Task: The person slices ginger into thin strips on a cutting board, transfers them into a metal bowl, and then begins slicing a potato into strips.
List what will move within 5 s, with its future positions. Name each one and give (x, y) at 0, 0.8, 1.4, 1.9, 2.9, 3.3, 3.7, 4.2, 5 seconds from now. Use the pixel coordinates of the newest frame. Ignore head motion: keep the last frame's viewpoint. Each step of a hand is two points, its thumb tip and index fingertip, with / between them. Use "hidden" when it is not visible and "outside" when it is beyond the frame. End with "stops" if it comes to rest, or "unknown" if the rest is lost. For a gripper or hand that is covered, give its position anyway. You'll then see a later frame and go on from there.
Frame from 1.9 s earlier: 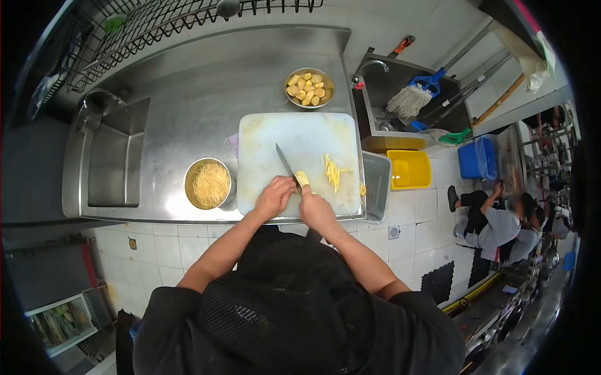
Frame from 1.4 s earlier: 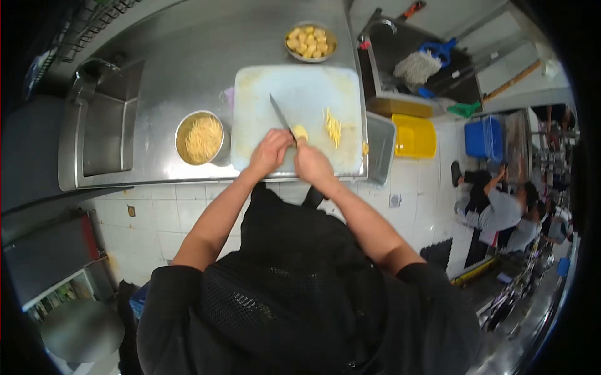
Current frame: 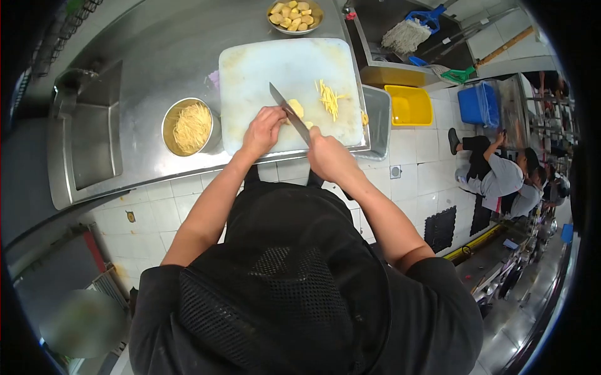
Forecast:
cleaver with dark handle: (292, 116) (283, 107) (295, 121) (296, 121) (279, 107) (294, 122) (288, 118) (294, 122) (285, 111)
right hand: (315, 147)/(318, 140) (304, 140)/(306, 134) (316, 151)/(319, 145) (317, 151)/(322, 145) (300, 138)/(301, 130) (318, 151)/(319, 144) (309, 147)/(312, 142) (315, 150)/(320, 145) (305, 140)/(309, 134)

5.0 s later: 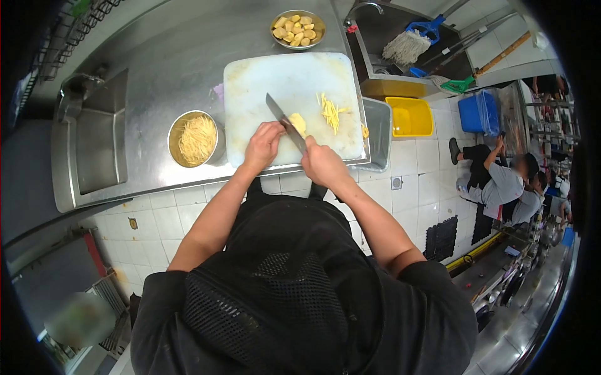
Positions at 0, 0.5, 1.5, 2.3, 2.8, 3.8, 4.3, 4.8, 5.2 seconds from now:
cleaver with dark handle: (287, 125) (315, 125) (325, 152) (346, 163) (329, 154) (305, 124) (299, 120) stops
left hand: (278, 130)/(282, 126) (291, 135)/(287, 126) (303, 161)/(298, 131) (309, 150)/(309, 142) (289, 131)/(286, 130) (291, 132)/(298, 123) stops
right hand: (307, 153)/(311, 148) (330, 153)/(335, 146) (339, 171)/(351, 153) (358, 179)/(354, 178) (347, 167)/(345, 170) (333, 156)/(332, 150) (326, 150)/(327, 145) (327, 148)/(327, 144) (326, 143)/(324, 140)

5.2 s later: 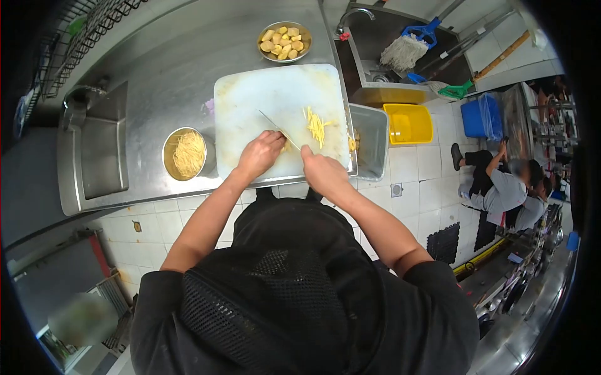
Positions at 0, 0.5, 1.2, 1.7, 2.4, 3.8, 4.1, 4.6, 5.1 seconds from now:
cleaver with dark handle: (284, 133) (285, 138) (278, 130) (285, 128) (274, 130) (270, 123) (277, 133) (269, 123) (267, 122)
right hand: (310, 158)/(309, 154) (313, 165)/(313, 160) (305, 157)/(304, 153) (306, 153)/(309, 148) (300, 160)/(300, 156) (295, 149)/(295, 142) (301, 162)/(300, 155) (295, 153)/(293, 144) (295, 149)/(294, 142)

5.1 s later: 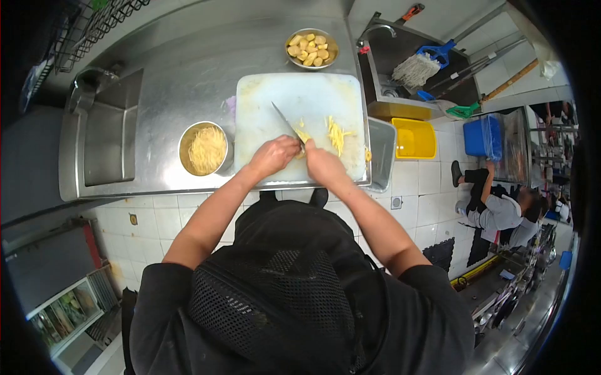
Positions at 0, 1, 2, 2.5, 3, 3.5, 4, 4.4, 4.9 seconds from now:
right hand: (315, 155)/(314, 148) (316, 156)/(316, 147) (313, 167)/(312, 158) (310, 161)/(310, 154) (308, 158)/(307, 151) (309, 167)/(310, 159) (307, 165)/(307, 158) stops

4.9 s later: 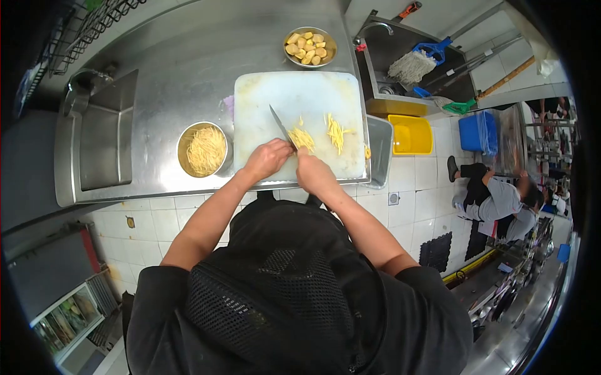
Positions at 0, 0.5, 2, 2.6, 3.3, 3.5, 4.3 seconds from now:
cleaver with dark handle: (285, 130) (287, 134) (284, 126) (286, 140) (281, 131) (277, 120) (329, 134)
ginger piece cut into slices and strips: (300, 139) (301, 140) (302, 138) (300, 141) (301, 138) (303, 136) (338, 128)
pile of thin ginger strips: (335, 133) (335, 133) (335, 133) (335, 133) (335, 133) (335, 133) (347, 132)
left hand: (286, 153)/(289, 148) (286, 153)/(291, 150) (283, 153)/(288, 150) (275, 147)/(277, 145) (280, 149)/(283, 146) (278, 149)/(281, 147) (287, 119)/(286, 115)
right hand: (303, 163)/(303, 156) (305, 163)/(305, 155) (298, 155)/(299, 147) (305, 170)/(306, 162) (296, 157)/(296, 148) (289, 147)/(293, 140) (338, 155)/(338, 148)

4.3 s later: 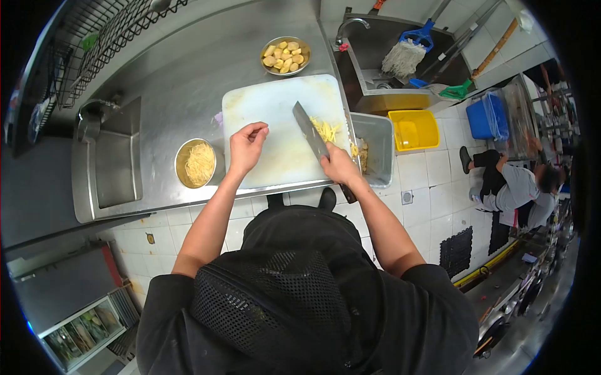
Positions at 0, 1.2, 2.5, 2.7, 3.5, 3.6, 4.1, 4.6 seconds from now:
cleaver with dark handle: (313, 136) (365, 162) (321, 157) (259, 164) (297, 152) (304, 149) (330, 132) (331, 137)
ginger piece cut into slices and strips: (320, 129) (316, 134) (307, 130) (227, 131) hidden hidden hidden hidden
pile of thin ginger strips: (330, 131) (325, 134) (309, 134) (229, 134) hidden hidden hidden hidden
left hand: (266, 127)/(265, 123) (326, 148)/(295, 112) (309, 119)/(299, 111) (229, 124)/(220, 116) (210, 162)/(210, 160) (199, 163)/(196, 160) (197, 159)/(192, 151) (271, 60)/(273, 57)
right hand: (322, 156)/(324, 149) (382, 192)/(379, 182) (324, 175)/(324, 175) (269, 183)/(273, 182) (315, 182)/(317, 185) (323, 180)/(324, 183) (349, 164)/(352, 161) (346, 166)/(350, 159)

